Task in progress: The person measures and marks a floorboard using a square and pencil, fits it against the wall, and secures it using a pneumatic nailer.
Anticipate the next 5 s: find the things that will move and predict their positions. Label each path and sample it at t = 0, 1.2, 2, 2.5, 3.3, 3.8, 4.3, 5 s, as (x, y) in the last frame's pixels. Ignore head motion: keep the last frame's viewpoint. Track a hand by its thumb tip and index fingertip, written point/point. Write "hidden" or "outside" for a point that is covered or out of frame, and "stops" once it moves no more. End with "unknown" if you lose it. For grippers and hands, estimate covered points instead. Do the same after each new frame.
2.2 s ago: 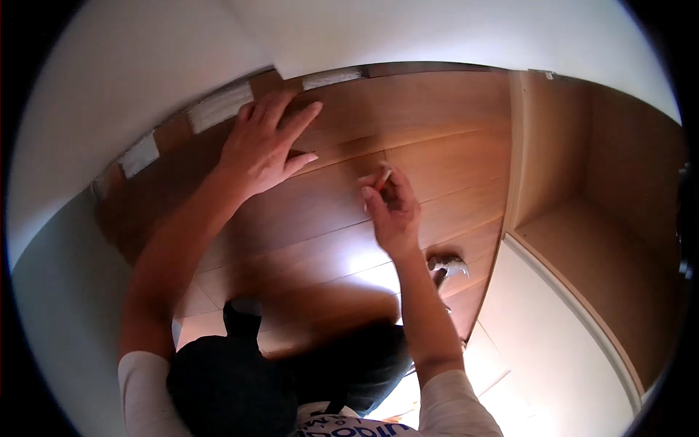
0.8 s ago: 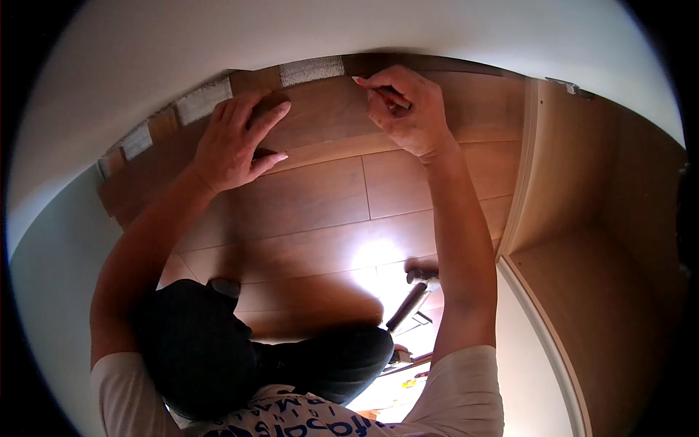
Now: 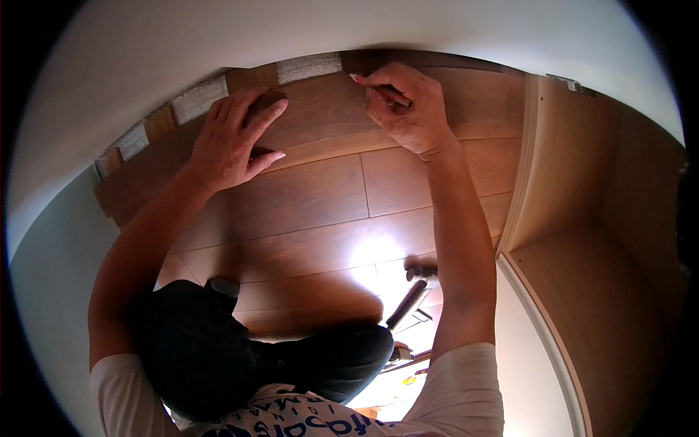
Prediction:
red pencil: (380, 90) (382, 91) hidden hidden (371, 348) (436, 345) (465, 354) (405, 246)
metal try square: (422, 316) (422, 316) (422, 316) (422, 316) (422, 316) (422, 316) (463, 345) (358, 195)
long brown floorboard: (309, 109) (310, 109) (238, 122) (234, 141) (290, 179) (278, 217) (272, 241) (289, 189)
left hand: (273, 153)/(285, 101) (274, 153)/(284, 100) (306, 148)/(313, 97) (297, 140)/(300, 102) (290, 189)/(297, 154) (261, 234)/(270, 208) (277, 270)/(286, 255) (327, 186)/(331, 158)
right hand: (371, 95)/(366, 81) (372, 97)/(367, 84) (414, 172)/(410, 165) (363, 335)/(366, 320) (354, 351)/(352, 345) (418, 328)/(438, 329) (453, 336)/(467, 340) (357, 259)/(381, 239)

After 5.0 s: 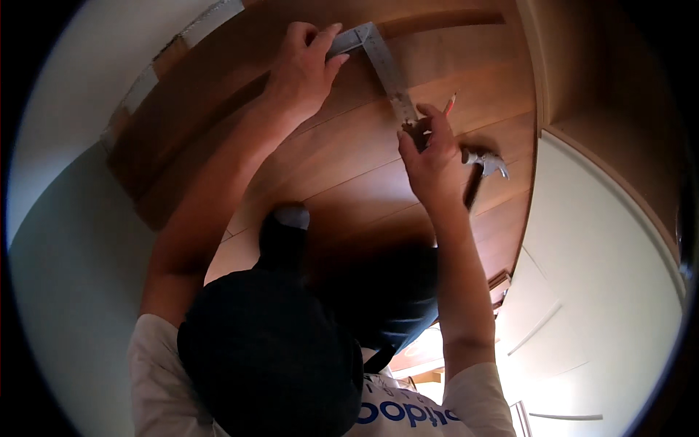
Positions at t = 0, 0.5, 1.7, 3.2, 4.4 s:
red pencil: (449, 107) (476, 99) (414, 59) (465, 128) (472, 195)
metal try square: (382, 62) (387, 68) (389, 63) (403, 93) (428, 172)
long brown floorboard: (306, 74) (343, 78) (351, 81) (351, 81) (315, 68)
left hand: (347, 62)/(343, 32) (339, 61)/(357, 43) (327, 76)/(369, 46) (350, 82)/(351, 42) (278, 128)/(251, 75)
right hand: (401, 137)/(421, 107) (438, 116)/(452, 90) (414, 67)/(414, 53) (416, 155)/(454, 126) (445, 213)/(460, 201)

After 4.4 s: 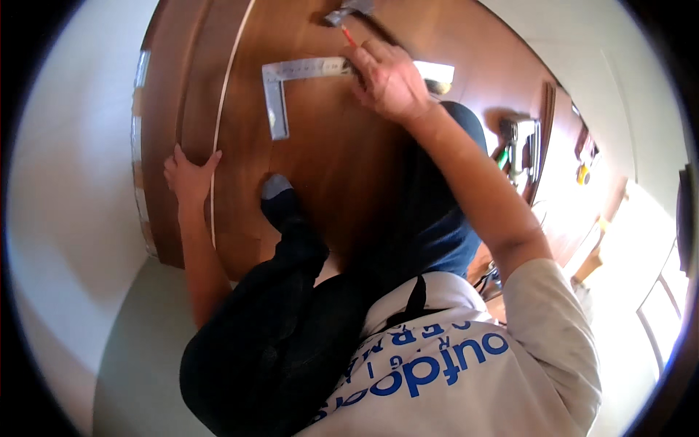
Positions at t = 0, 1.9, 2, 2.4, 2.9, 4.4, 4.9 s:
metal try square: (306, 69) hidden (609, 313) (531, 200) (472, 133) (173, 267) (177, 264)
long brown floorboard: (208, 104) hidden (571, 298) (497, 194) (453, 121) (437, 61) (437, 61)
left hand: (218, 155)/(177, 147) (219, 112)/(235, 20) (210, 134)/(220, 73) (166, 178)/(166, 139) (168, 219)/(166, 196) (182, 259)/(174, 263) (203, 271)/(186, 275)

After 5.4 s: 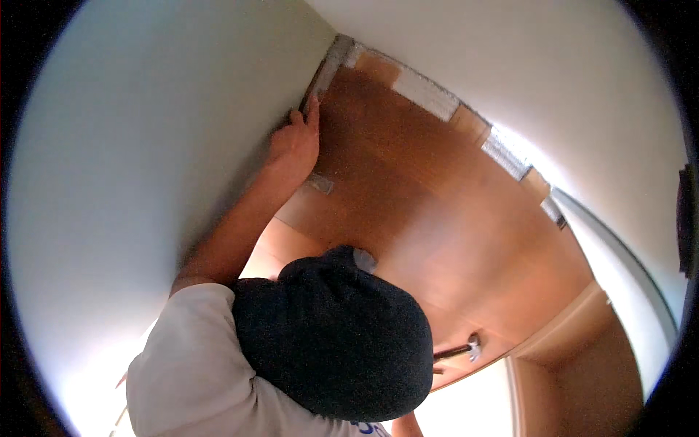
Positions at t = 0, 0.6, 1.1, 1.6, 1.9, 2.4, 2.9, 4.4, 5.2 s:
metal try square: (325, 76) (329, 79) (332, 79) (331, 77) (335, 80) stops
left hand: (305, 131)/(309, 99) (313, 128)/(316, 100) (315, 124)/(320, 96) (316, 125)/(318, 95) (324, 126)/(323, 95) stops
right hand: (419, 361)/(426, 357) (421, 359)/(427, 355) (423, 356)/(426, 354) (422, 356)/(428, 352) (425, 354)/(429, 351) (426, 348)/(430, 344) (435, 329)/(438, 323) (353, 77)/(360, 73) (353, 77)/(361, 71)

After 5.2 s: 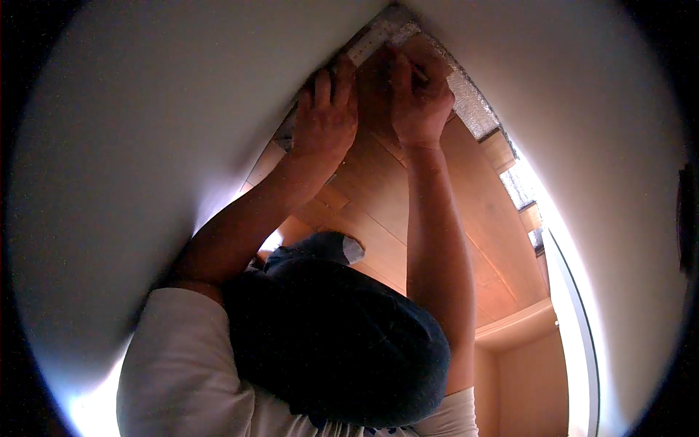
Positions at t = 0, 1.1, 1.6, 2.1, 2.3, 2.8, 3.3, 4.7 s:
red pencil: (414, 69) (413, 69) (440, 99) (440, 271) (423, 309) (424, 318) (425, 304) (418, 308)
metal try square: (364, 48) (362, 48) (367, 48) (362, 46) (353, 32) (362, 209) stops
white cabinet door: (572, 322) (572, 322) (572, 322) (572, 322) (572, 322) (542, 309) (518, 299) (509, 364)
left hand: (344, 103)/(345, 72) (342, 107)/(346, 74) (343, 104)/(348, 73) (339, 97)/(347, 66) (333, 84)/(335, 61) (532, 242)/(555, 237) (530, 274)/(556, 265) (541, 241)/(535, 240)
right hand: (398, 60)/(408, 56) (396, 60)/(406, 54) (416, 80)/(423, 78) (424, 279)/(434, 267) (405, 305)/(412, 298) (408, 299)/(425, 300) (410, 289)/(424, 292) (403, 291)/(419, 292)

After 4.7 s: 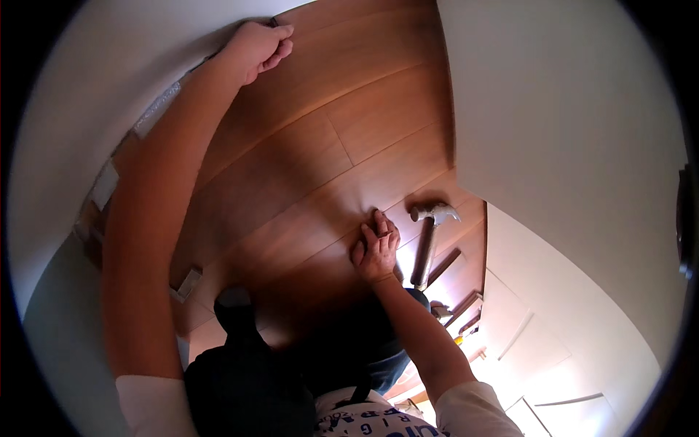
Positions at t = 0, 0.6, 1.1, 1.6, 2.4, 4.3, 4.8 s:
red pencil: (384, 235) (382, 236) (386, 237) (382, 242) (377, 212) stops
short narrow floorboard strip: (235, 62) (271, 46) (201, 108) (218, 69) stops
left hand: (297, 27)/(292, 39) (204, 93)/(199, 103) (191, 158)/(182, 141) (394, 41)/(401, 36) (378, 19)/(385, 14) (365, 16)/(367, 12) (364, 15)/(365, 12)
right hand: (361, 241)/(365, 224) (360, 243)/(364, 227) (358, 247)/(363, 230) (354, 253)/(353, 238) (389, 177)/(394, 149) (419, 110)/(427, 87) (418, 110)/(426, 88)

